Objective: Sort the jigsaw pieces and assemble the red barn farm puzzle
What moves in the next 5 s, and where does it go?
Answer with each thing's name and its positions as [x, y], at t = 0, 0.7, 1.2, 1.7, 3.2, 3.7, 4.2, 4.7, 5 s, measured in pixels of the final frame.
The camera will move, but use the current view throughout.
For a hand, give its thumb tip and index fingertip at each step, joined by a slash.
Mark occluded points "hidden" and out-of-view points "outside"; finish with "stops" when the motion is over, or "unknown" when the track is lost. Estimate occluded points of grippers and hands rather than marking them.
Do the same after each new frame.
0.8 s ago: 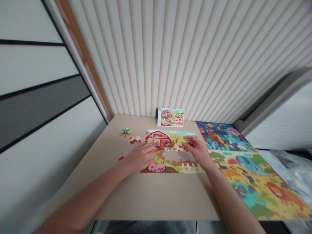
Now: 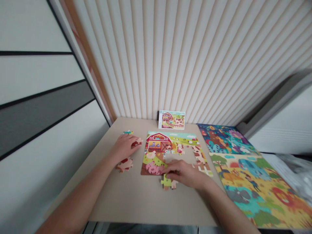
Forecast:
yellow-green jigsaw piece with pink patch: [169, 183] [194, 157] [190, 157] [182, 156] [181, 155] stops
left hand: [140, 144]/[140, 140] [148, 150]/[149, 147] [148, 151]/[149, 148] [148, 151]/[150, 148] [148, 151]/[150, 148] [136, 140]/[138, 138] [132, 144]/[133, 139] [135, 157]/[133, 148] [126, 169]/[129, 159]
right hand: [168, 176]/[161, 175] [192, 151]/[188, 151] [188, 151]/[184, 152] [180, 152]/[176, 152] [185, 155]/[181, 156] [185, 156]/[184, 160] [183, 153]/[182, 154] [187, 149]/[185, 150] [199, 141]/[197, 142]

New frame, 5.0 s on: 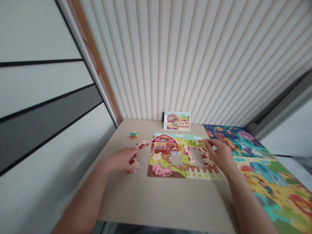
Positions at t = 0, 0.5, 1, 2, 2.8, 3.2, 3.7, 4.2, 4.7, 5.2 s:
cream jigsaw piece with brown cow spots: [133, 166] [137, 159] [166, 161] [198, 151] [196, 158] [195, 158] [196, 156] [198, 161] stops
cream jigsaw piece with reddish cow spots: [142, 144] [142, 144] [142, 144] [142, 144] [142, 144] [142, 144] [142, 144] [144, 144] [149, 144] [174, 162]
left hand: [133, 170]/[135, 160] [144, 156]/[142, 155] [165, 159]/[163, 156] [162, 162]/[166, 161] [163, 163]/[166, 163] [163, 163]/[166, 163] [163, 163]/[167, 163] [146, 146]/[145, 141] [150, 147]/[152, 143] [168, 162]/[171, 153]
right hand: [206, 142]/[204, 143] [202, 143]/[199, 145] [174, 162]/[171, 156] [200, 152]/[200, 149] [200, 157]/[202, 156] [201, 159]/[203, 158] [198, 162]/[201, 163] [196, 155]/[200, 159] [197, 145]/[198, 150] [179, 160]/[182, 164]

